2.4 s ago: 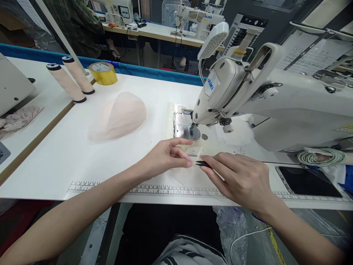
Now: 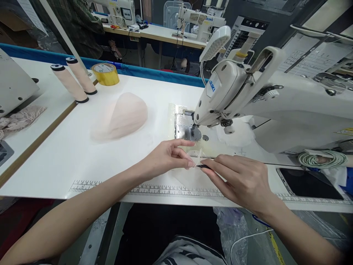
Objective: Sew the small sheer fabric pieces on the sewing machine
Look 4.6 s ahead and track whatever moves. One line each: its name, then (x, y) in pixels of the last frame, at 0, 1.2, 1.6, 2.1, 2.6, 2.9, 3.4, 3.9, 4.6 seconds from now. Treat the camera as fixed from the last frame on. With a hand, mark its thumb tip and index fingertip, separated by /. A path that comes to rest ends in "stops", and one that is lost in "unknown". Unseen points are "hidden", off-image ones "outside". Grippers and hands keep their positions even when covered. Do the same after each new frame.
green thread snips with black blades: (208, 169) (285, 191) (244, 166) (255, 162) stops
sheer pale fabric piece: (190, 168) (196, 169) (196, 163) (206, 155) (200, 177) (195, 158) (197, 142) stops
left hand: (198, 164)/(197, 144) (195, 162)/(199, 147) (193, 153)/(198, 141) (208, 144)/(212, 134) (185, 179)/(192, 182) (189, 159)/(197, 164) (193, 151)/(196, 140) (193, 150)/(200, 141) (196, 155)/(200, 141)
right hand: (205, 169)/(206, 165) (276, 187)/(265, 174) (243, 162)/(240, 154) (218, 161)/(207, 151) (226, 189)/(209, 185) (204, 158)/(194, 147) (204, 141)/(201, 136) (210, 141)/(200, 138) (205, 139)/(199, 140)

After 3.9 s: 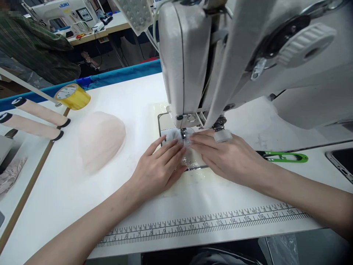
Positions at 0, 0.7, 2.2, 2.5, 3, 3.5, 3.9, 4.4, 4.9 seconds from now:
left hand: (183, 165)/(190, 151) (190, 170)/(192, 150) (191, 167)/(189, 147) (192, 168)/(188, 146) (191, 167)/(188, 146) (192, 168)/(188, 146) (181, 153)/(188, 149) (179, 147)/(183, 136) (181, 140)/(183, 140)
right hand: (204, 148)/(191, 145) (197, 144)/(193, 143) (197, 142)/(193, 138) (198, 142)/(193, 137) (201, 143)/(203, 148) (201, 143)/(197, 142) (197, 160)/(191, 150) (196, 142)/(196, 143) (190, 137)/(197, 140)

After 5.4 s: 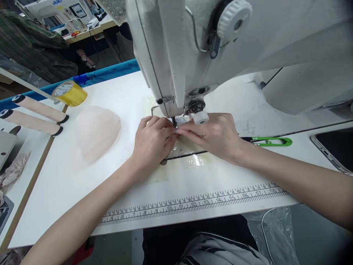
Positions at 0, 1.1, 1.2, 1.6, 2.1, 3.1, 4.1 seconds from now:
left hand: (175, 131)/(176, 133) (177, 149)/(178, 139) (178, 150)/(179, 139) (179, 150)/(179, 138) (179, 149)/(179, 136) (178, 148)/(177, 134) (176, 139)/(173, 124)
right hand: (181, 127)/(186, 132) (187, 140)/(183, 143) (187, 140)/(183, 144) (188, 139)/(184, 143) (188, 138)/(184, 141) (183, 142)/(181, 139) (183, 137)/(179, 131)

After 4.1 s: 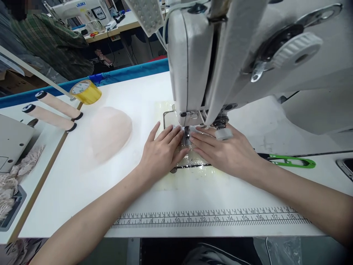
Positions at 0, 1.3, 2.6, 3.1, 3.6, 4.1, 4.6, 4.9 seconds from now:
green thread snips with black blades: (288, 161) (288, 161) (288, 161) (276, 160) (252, 232) (218, 220) (214, 222) (215, 222)
sheer pale fabric piece: (187, 138) (205, 186) (178, 250) (184, 253) (191, 261) (191, 264) stops
left hand: (188, 148)/(185, 131) (188, 196)/(188, 180) (167, 247)/(167, 220) (166, 235)/(170, 202) (176, 238)/(178, 203) (181, 249)/(183, 210) (185, 254)/(187, 214) (185, 253)/(189, 215)
right hand: (195, 146)/(191, 139) (201, 159)/(194, 151) outside (280, 178)/(266, 158) (244, 255)/(212, 220) (208, 243)/(192, 218) (209, 248)/(191, 221) (209, 247)/(191, 223)

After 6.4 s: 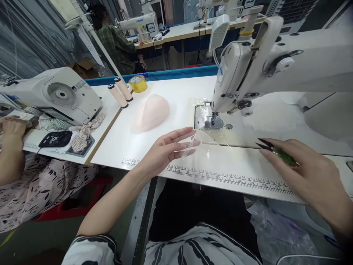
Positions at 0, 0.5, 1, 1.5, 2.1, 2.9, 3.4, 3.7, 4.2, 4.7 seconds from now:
green thread snips with black blades: (279, 152) (212, 170) (211, 166) (240, 180) (254, 171) (268, 162) (303, 160) stops
sheer pale fabric piece: (202, 155) (214, 152) (216, 151) (214, 152) (214, 153) (206, 153) (193, 167) (183, 150) (160, 159) (149, 103)
left hand: (188, 144)/(195, 129) (206, 148)/(211, 129) (207, 149)/(211, 127) (198, 142)/(201, 122) (197, 142)/(201, 125) (189, 139)/(190, 126) (187, 147)/(195, 123) (178, 147)/(176, 122) (159, 134)/(161, 137) (137, 83)/(139, 88)
right hand: (263, 151)/(262, 140) (221, 171)/(212, 159) (225, 168)/(212, 159) (246, 180)/(243, 167) (239, 172)/(228, 170) (268, 165)/(267, 154) (217, 150)/(211, 120) (175, 130)/(180, 132) (163, 133)/(165, 133) (151, 76)/(153, 80)

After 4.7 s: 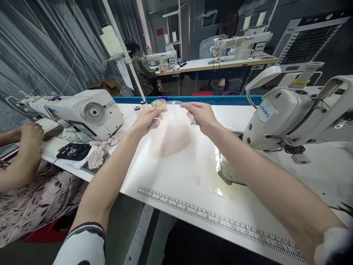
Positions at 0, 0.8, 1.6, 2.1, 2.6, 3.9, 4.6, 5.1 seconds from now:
sheer pale fabric piece: (173, 129) (173, 135) (176, 141) (182, 141) stops
sheer pale fabric piece: hidden hidden hidden hidden hidden outside (314, 248) (277, 218)
left hand: (165, 109)/(165, 113) (164, 124)/(163, 119) (175, 155)/(167, 133) (176, 158)/(186, 146) (276, 216)/(291, 202) (321, 190)/(300, 203) (302, 207)/(279, 202) (272, 186)/(258, 186)
right hand: (181, 105)/(181, 108) (181, 114)/(181, 114) (173, 122)/(170, 125) (257, 184)/(241, 176) outside (348, 226)/outside (290, 184)/(309, 230) (276, 190)/(264, 185)

